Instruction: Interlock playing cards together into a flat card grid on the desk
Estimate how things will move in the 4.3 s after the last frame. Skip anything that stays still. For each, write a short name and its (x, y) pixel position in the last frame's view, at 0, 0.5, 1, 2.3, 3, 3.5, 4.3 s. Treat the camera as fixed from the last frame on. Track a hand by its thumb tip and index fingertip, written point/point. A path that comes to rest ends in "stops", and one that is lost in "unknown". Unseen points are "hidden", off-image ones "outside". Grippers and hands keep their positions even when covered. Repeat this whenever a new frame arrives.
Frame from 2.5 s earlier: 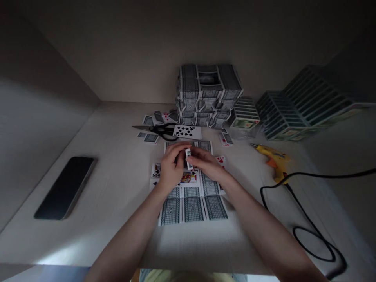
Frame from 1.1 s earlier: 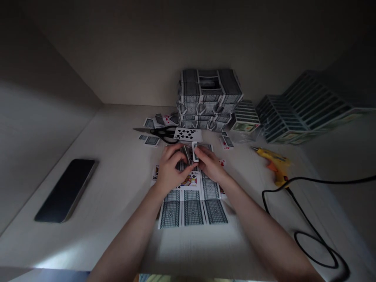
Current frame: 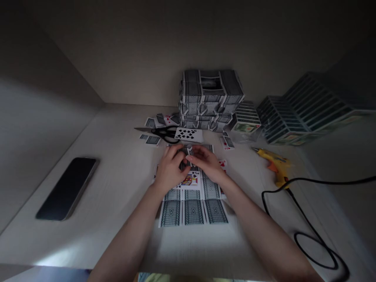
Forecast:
left hand: (186, 164)/(185, 164) (186, 165)/(187, 165) (189, 165)/(192, 165) (192, 157)/(189, 147) (186, 161)/(187, 144) stops
right hand: (188, 158)/(191, 150) (189, 156)/(190, 151) (190, 158)/(194, 153) (188, 163)/(197, 137) (193, 154)/(192, 149) (192, 156)/(193, 153) (189, 159)/(187, 150)

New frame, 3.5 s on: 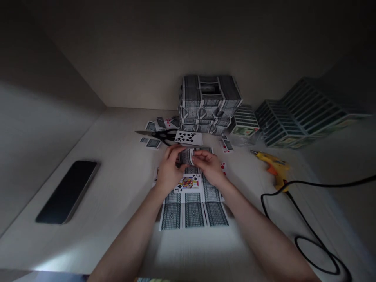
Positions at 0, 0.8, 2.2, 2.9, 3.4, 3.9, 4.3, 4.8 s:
folded pair of playing cards: (188, 157) (188, 156) (206, 157) (196, 174) (195, 184) stops
jack of spades card: (187, 183) (187, 183) (195, 180) (173, 160) (197, 156) (205, 154) stops
left hand: (185, 164)/(186, 149) (184, 164)/(186, 149) (204, 187)/(191, 173) (169, 147)/(171, 154) (183, 157)/(184, 151) (188, 142)/(190, 142) (191, 146)/(191, 146) (183, 138)/(186, 133)
right hand: (192, 159)/(193, 156) (189, 161)/(187, 153) (217, 148)/(212, 151) (196, 156)/(194, 163) (200, 151)/(197, 152) (206, 149)/(204, 149) (210, 149)/(208, 149) (209, 147)/(207, 148)

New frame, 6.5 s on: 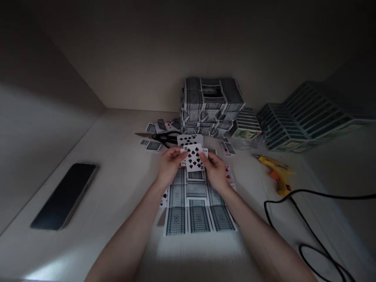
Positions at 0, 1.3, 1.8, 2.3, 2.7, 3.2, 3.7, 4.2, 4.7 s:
left hand: (189, 153)/(186, 151) (189, 153)/(186, 153) (187, 156)/(189, 154) (191, 158)/(192, 155) (194, 158)/(190, 158) (194, 158)/(189, 160) (194, 156)/(189, 161) (188, 152)/(186, 164) (188, 152)/(182, 169)
right hand: (201, 155)/(199, 160) (197, 157)/(197, 155) (198, 158)/(199, 155) (198, 158)/(200, 156) (198, 158)/(199, 158) (197, 159)/(199, 157) (196, 159)/(198, 159) (193, 161)/(194, 160) (193, 162)/(194, 161)

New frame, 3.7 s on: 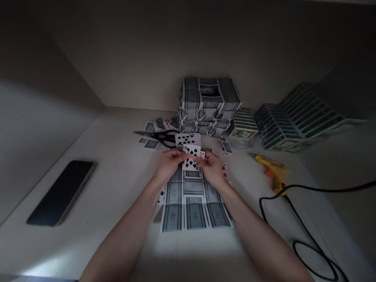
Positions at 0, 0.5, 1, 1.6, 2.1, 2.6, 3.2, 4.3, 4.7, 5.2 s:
left hand: (191, 154)/(186, 159) (185, 150)/(183, 162) (185, 150)/(179, 166) (190, 155)/(185, 166) (187, 150)/(184, 160) (187, 152)/(184, 158) (187, 152)/(183, 159) (186, 151)/(182, 158) (184, 150)/(181, 156) (188, 156)/(186, 160)

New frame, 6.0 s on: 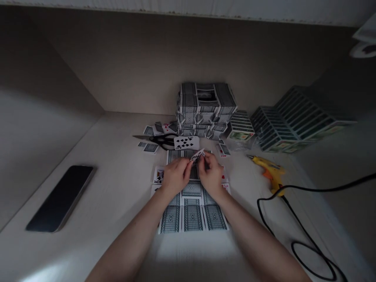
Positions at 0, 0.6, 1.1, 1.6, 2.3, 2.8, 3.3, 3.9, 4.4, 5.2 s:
ten of spades card: (196, 157) (197, 156) (197, 160) (197, 157) (193, 156) (187, 153) (190, 157) (195, 157) (191, 156) (193, 159)
left hand: (190, 164)/(190, 168) (189, 164)/(190, 164) (192, 167)/(195, 165) (189, 163)/(190, 163) (189, 163)/(189, 165) (183, 157)/(182, 160) (185, 156)/(185, 162) (190, 163)/(191, 161) (187, 156)/(186, 162) (191, 158)/(188, 166)
right hand: (202, 159)/(200, 153) (203, 157)/(202, 151) (205, 158)/(202, 155) (205, 158)/(202, 152) (199, 161)/(198, 162) (198, 160)/(195, 159) (198, 159)/(195, 159) (199, 158)/(199, 166) (207, 150)/(191, 156) (200, 157)/(196, 167)

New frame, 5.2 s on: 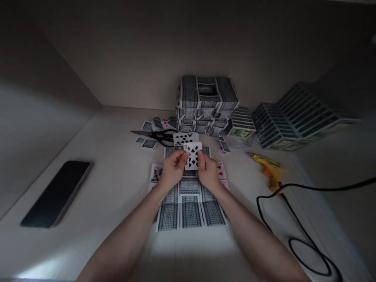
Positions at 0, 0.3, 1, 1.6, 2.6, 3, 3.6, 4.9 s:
jack of spades card: (198, 157) hidden hidden hidden hidden hidden hidden (191, 170)
ten of spades card: (193, 156) (193, 156) (190, 158) (190, 158) (190, 160) (191, 161) (190, 163) (190, 169)
left hand: (190, 154)/(187, 162) (189, 154)/(190, 152) (187, 153)/(186, 143) (188, 154)/(187, 145) (188, 154)/(188, 145) (185, 152)/(188, 153) (184, 153)/(186, 155) (182, 158)/(186, 159)
right hand: (199, 153)/(195, 163) (197, 155)/(196, 166) (197, 153)/(192, 152) (196, 153)/(192, 151) (197, 153)/(195, 154) (196, 155)/(194, 155) (195, 154)/(196, 154) (198, 153)/(191, 155)

